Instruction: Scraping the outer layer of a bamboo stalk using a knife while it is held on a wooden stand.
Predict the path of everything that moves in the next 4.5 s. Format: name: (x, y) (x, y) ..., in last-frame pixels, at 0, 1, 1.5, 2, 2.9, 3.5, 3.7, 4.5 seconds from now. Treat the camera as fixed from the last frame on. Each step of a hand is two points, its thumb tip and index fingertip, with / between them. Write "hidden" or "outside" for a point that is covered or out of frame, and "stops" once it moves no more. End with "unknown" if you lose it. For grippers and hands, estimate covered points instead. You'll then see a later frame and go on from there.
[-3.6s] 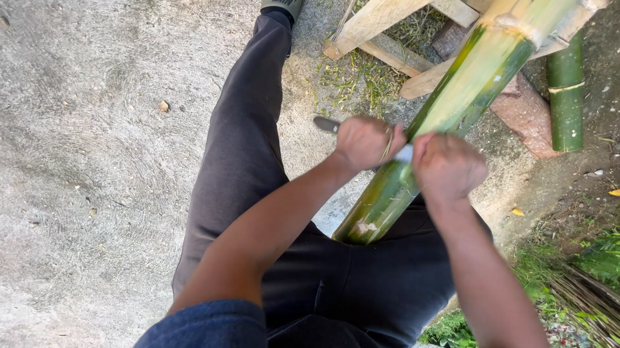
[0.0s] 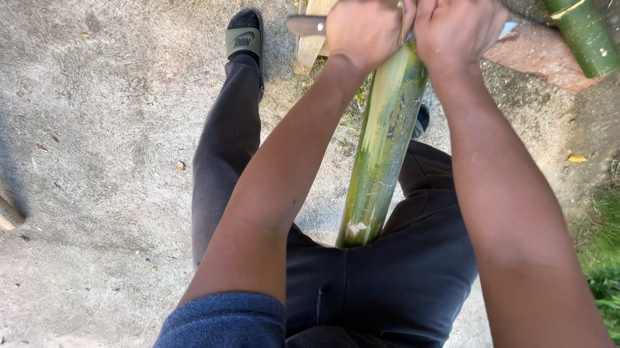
knife with wooden handle: (402, 29) (361, 173) (390, 77) (410, 25) (385, 105) (352, 212) (367, 154) (391, 68)
left hand: (410, 4)/(386, 33) (371, 154)/(353, 175) (406, 53)/(376, 81) (417, 2)/(408, 12) (397, 81)/(374, 107) (361, 191)/(344, 206) (375, 133)/(356, 153) (398, 39)/(378, 68)
right hand: outside/(437, 18) (392, 147)/(393, 172) (428, 42)/(425, 75) outside/(451, 10) (415, 69)/(417, 101) (378, 187)/(384, 206) (394, 128)/(397, 148) (426, 36)/(424, 64)

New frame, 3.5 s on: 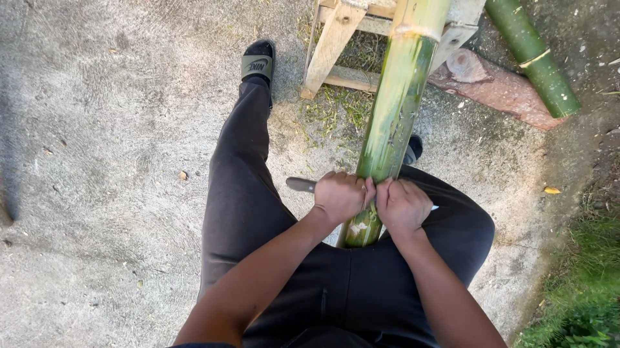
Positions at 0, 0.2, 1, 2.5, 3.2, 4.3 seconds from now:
knife with wooden handle: (362, 195) (378, 144) (401, 72) (398, 86) (364, 184) (366, 163)
left hand: (371, 176)/(355, 191) (386, 124)/(368, 144) (409, 47)/(390, 72) (407, 62)/(387, 85) (371, 166)/(356, 181) (374, 146)/(355, 164)
right hand: (387, 173)/(392, 191) (403, 120)/(405, 139) (431, 47)/(429, 71) (428, 58)/(421, 77) (388, 158)/(391, 176) (391, 143)/(397, 163)

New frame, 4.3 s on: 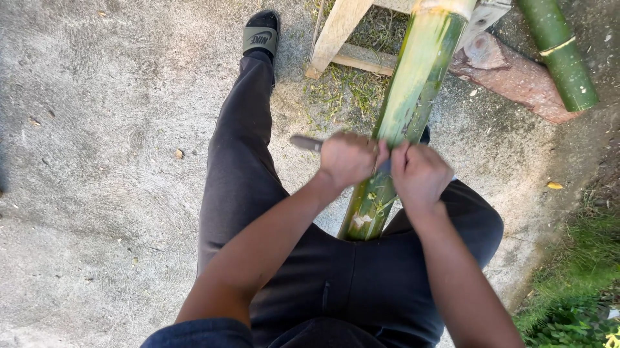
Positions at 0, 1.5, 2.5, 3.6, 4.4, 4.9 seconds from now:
knife with wooden handle: (375, 160) (376, 161) (379, 143) (433, 20) (437, 15) (432, 27)
left hand: (385, 142)/(363, 160) (382, 141)/(367, 158) (386, 122)/(368, 141) outside/(417, 14) outside/(421, 4) outside/(415, 23)
right hand: (404, 141)/(408, 162) (406, 140)/(409, 161) (409, 121)/(412, 143) outside/(467, 17) outside/(467, 10) (464, 5)/(462, 28)

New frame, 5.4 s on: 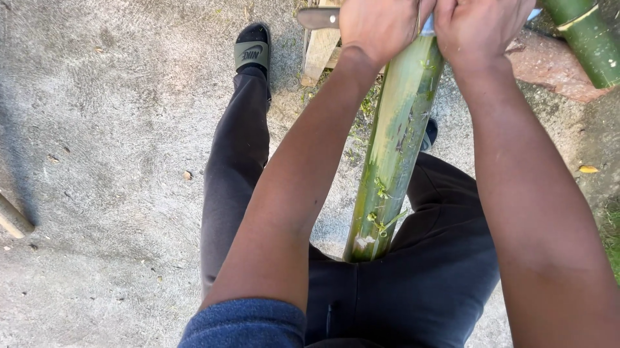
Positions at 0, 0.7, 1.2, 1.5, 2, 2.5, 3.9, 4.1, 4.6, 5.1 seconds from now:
knife with wooden handle: (421, 20) (365, 216) (387, 105) (414, 24) (413, 36) (384, 137) (408, 31) (408, 34) (396, 81) (369, 157)
left hand: outside/(402, 20) (368, 192)/(351, 214) (397, 81)/(369, 109) outside/(402, 24) (428, 3)/(396, 36) (395, 116)/(371, 142) (426, 2)/(397, 29) (424, 6)/(395, 32) (411, 57)/(384, 81) (378, 140)/(356, 158)

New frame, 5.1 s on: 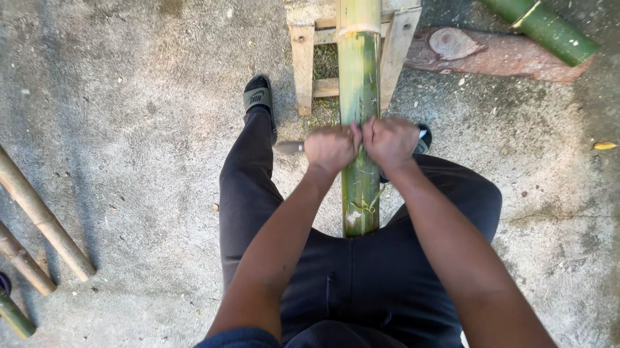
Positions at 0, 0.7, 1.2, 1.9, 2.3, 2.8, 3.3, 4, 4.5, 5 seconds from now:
knife with wooden handle: (352, 143) (361, 77) (363, 74) (358, 172) (359, 121) (361, 124) (360, 118) (359, 110) (361, 75) (363, 83)
left hand: (356, 126)/(343, 148) (366, 57)/(350, 85) (365, 50)/(354, 75) (359, 154)/(349, 174) (365, 101)/(352, 125) (364, 100)/(354, 122) (364, 93)/(353, 116) (362, 85)/(351, 109) (363, 51)/(353, 76) (362, 59)/(352, 84)
right hand: (369, 119)/(375, 139) (381, 47)/(385, 74) (382, 41)/(386, 64) (373, 145)/(379, 164) (380, 91)/(386, 114) (380, 90)/(386, 113) (382, 88)/(389, 111) (380, 78)/(385, 100) (385, 46)/(389, 68) (383, 54)/(389, 75)

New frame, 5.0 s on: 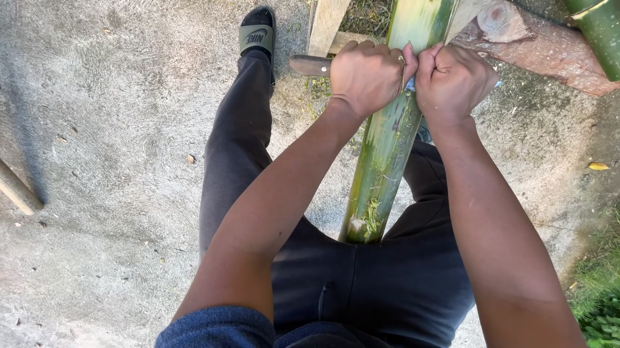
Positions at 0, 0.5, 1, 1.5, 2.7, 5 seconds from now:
knife with wooden handle: (400, 78) (391, 93) (387, 108) (388, 111) (394, 46) outside
left hand: (410, 49)/(386, 77) (407, 55)/(380, 82) (401, 81)/(377, 107) (399, 89)/(376, 111) (412, 16)/(383, 46) outside
right hand: (437, 44)/(435, 74) (440, 50)/(430, 78) (423, 74)/(421, 103) (422, 84)/(422, 112) (444, 11)/(431, 46) unknown

